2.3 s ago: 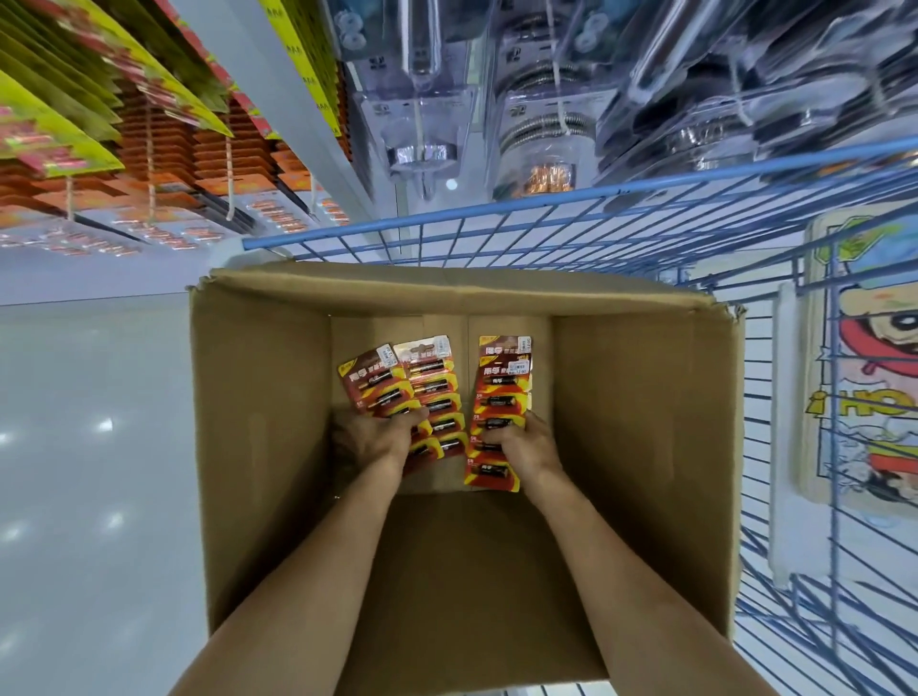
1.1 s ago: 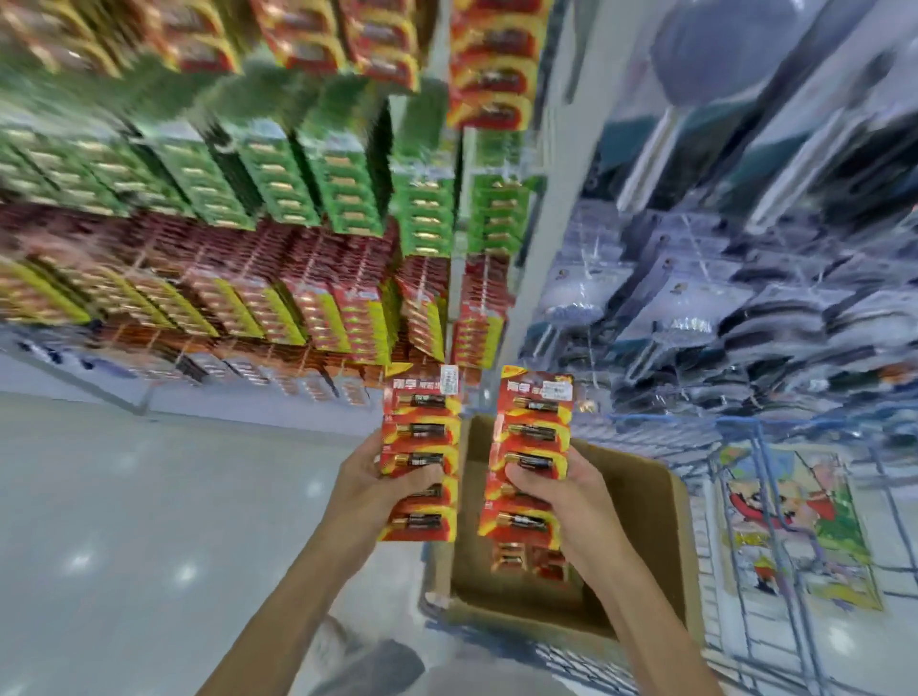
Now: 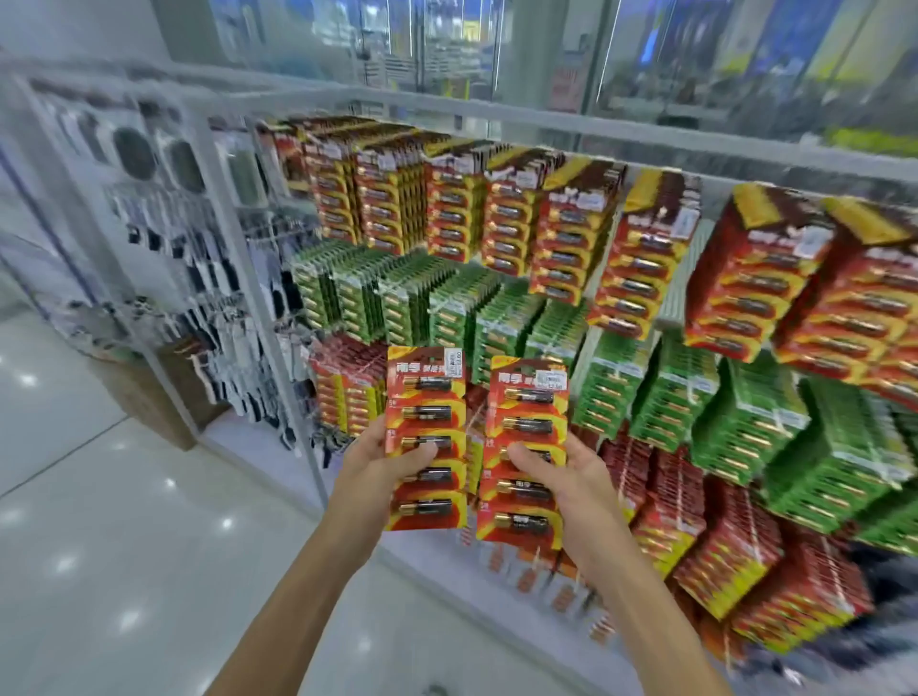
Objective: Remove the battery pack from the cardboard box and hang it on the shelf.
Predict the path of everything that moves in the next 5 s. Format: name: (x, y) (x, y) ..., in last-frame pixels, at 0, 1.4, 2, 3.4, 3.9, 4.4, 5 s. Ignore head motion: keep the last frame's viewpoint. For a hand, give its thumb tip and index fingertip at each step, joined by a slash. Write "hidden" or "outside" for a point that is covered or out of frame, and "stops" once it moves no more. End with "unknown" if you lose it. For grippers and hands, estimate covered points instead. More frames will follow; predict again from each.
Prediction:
red and yellow battery pack: (426, 438) (419, 223) (435, 213) (449, 206) (449, 206) (449, 206) hidden
red and yellow battery pack: (524, 452) (471, 234) (481, 232) (503, 222) (503, 222) (503, 222) hidden
left hand: (435, 442)/(430, 409) (421, 225)/(425, 211) (437, 214)/(436, 211) (435, 275)/(427, 280) (451, 368)/(441, 364) (520, 520)/(513, 511) outside
right hand: (503, 445)/(509, 423) (456, 229)/(472, 214) (469, 220)/(484, 212) (484, 287)/(511, 286) (490, 379)/(508, 373) (563, 560)/(584, 563) outside

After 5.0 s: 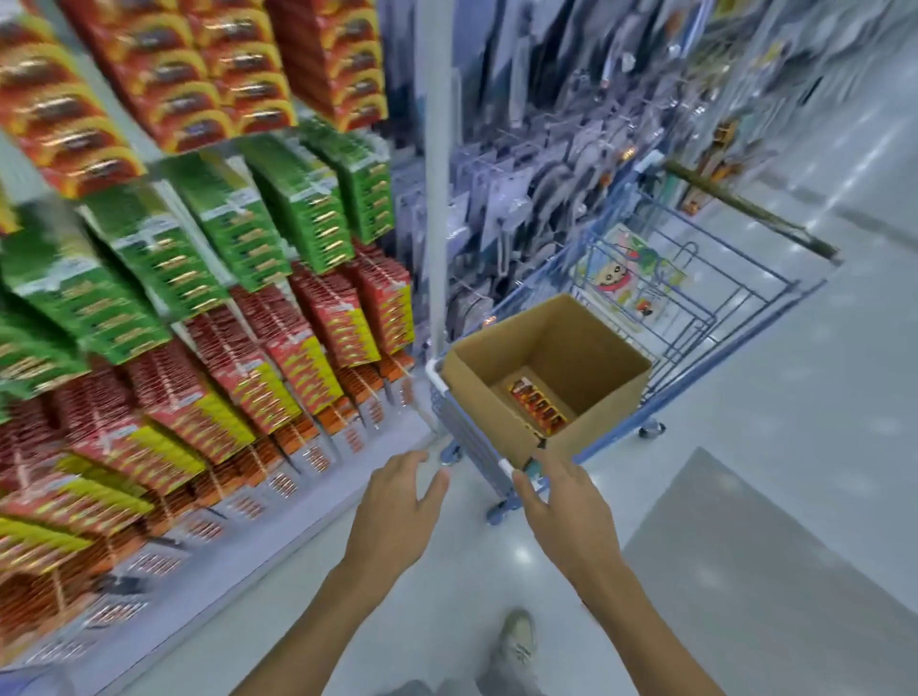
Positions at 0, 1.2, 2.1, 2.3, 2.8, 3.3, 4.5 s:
red and yellow battery pack: (534, 410) (534, 410) (508, 418) (506, 421) (515, 419) (530, 344) (216, 428)
red and yellow battery pack: (551, 409) (551, 409) (535, 400) (534, 404) (546, 398) (568, 332) (321, 341)
left hand: (449, 463)/(433, 449) (535, 362)/(518, 365) (525, 413)/(492, 432) (530, 421)/(496, 433) (532, 414)/(517, 421) (553, 342)/(534, 341) (245, 418)/(203, 410)
right hand: (525, 468)/(532, 463) (576, 349)/(582, 352) (534, 407)/(544, 395) (535, 418)/(545, 395) (544, 401)/(541, 395) (571, 339)/(559, 330) (325, 361)/(293, 332)

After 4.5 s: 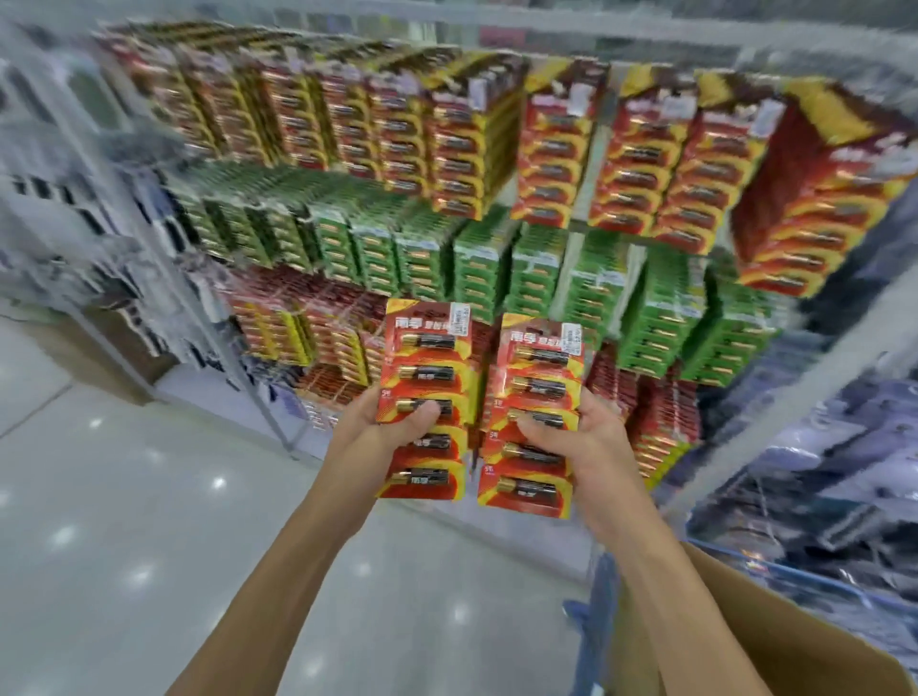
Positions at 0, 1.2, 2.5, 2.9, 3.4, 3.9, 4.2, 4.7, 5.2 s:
red and yellow battery pack: (426, 399) (251, 169) (252, 117) (282, 115) (288, 112) (291, 111) (291, 111) (291, 111) hidden
red and yellow battery pack: (532, 415) (313, 183) (306, 135) (324, 129) (342, 124) (345, 121) (345, 121) (345, 121) hidden
left hand: (441, 410)/(435, 383) (258, 176)/(264, 162) (255, 119)/(262, 104) (285, 116)/(290, 107) (282, 115)/(295, 130) (279, 155)/(283, 157) (279, 205)/(287, 204) (344, 301)/(359, 299) (465, 510)/(483, 490)
right hand: (517, 429)/(526, 391) (297, 180)/(316, 161) (293, 132)/(312, 113) (312, 124)/(326, 110) (330, 123)/(339, 138) (332, 165)/(359, 175) (329, 218)/(363, 217) (388, 335)/(418, 342) (516, 626)/(545, 642)

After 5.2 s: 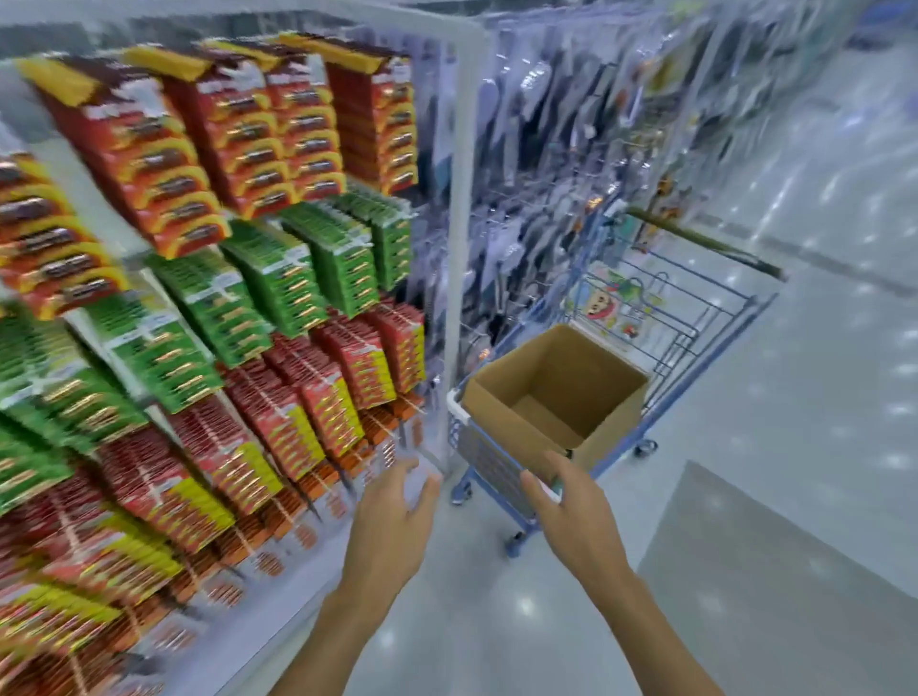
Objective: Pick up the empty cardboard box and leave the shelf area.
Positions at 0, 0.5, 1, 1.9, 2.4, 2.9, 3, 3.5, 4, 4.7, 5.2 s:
open cardboard box: (555, 402) (555, 402) (555, 402) (557, 396) (563, 364) (593, 325) (596, 314) (634, 333) (773, 411) outside outside
left hand: (434, 474)/(416, 458) (537, 405)/(519, 401) (530, 361)/(500, 374) (518, 423)/(501, 425) (509, 396)/(505, 396) (520, 345)/(515, 348) (521, 332)/(522, 329) (534, 308)/(528, 300) (661, 331)/(667, 328) outside outside
right hand: (526, 473)/(535, 462) (616, 427)/(628, 418) (618, 358)/(627, 357) (599, 363)/(600, 364) (611, 331)/(611, 335) (643, 289)/(642, 291) (651, 284)/(648, 286) (726, 327)/(720, 331) outside/(910, 458) outside unknown

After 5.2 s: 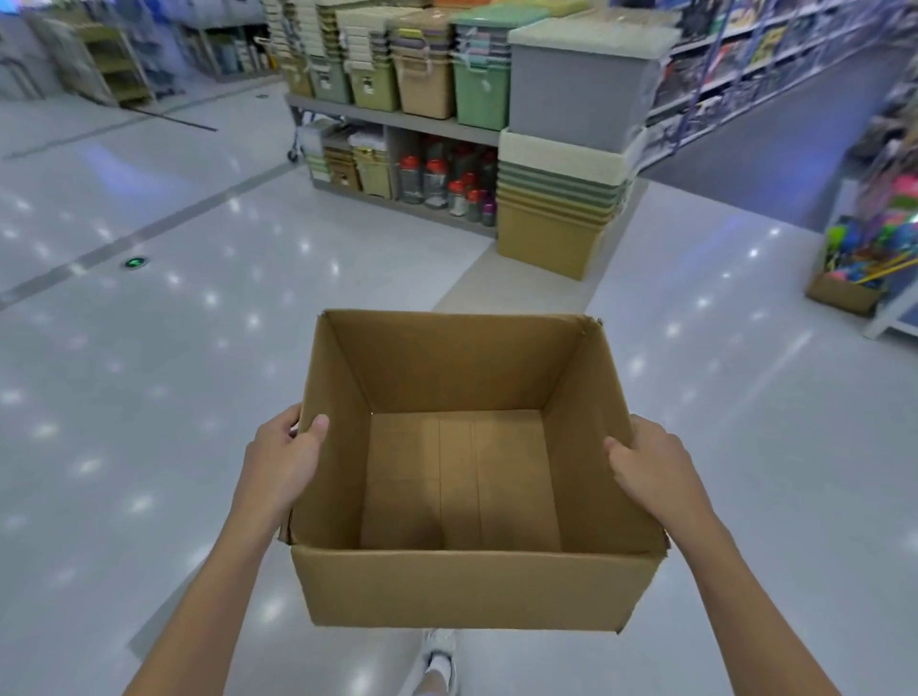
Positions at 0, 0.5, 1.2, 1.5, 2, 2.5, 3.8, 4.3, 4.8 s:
open cardboard box: (468, 466) (501, 304) (526, 193) (523, 173) (533, 149) (543, 148) (536, 248) stops
left hand: (321, 408)/(324, 404) (416, 248)/(415, 247) (469, 163)/(467, 165) (475, 147)/(477, 147) (493, 132)/(496, 132) (508, 136)/(510, 135) (510, 236)/(512, 235) stops
right hand: (614, 437)/(604, 447) (608, 297)/(602, 305) (594, 193)/(592, 199) (582, 173)/(580, 178) (583, 153)/(580, 157) (586, 155)/(584, 158) (564, 255)/(563, 257) stops

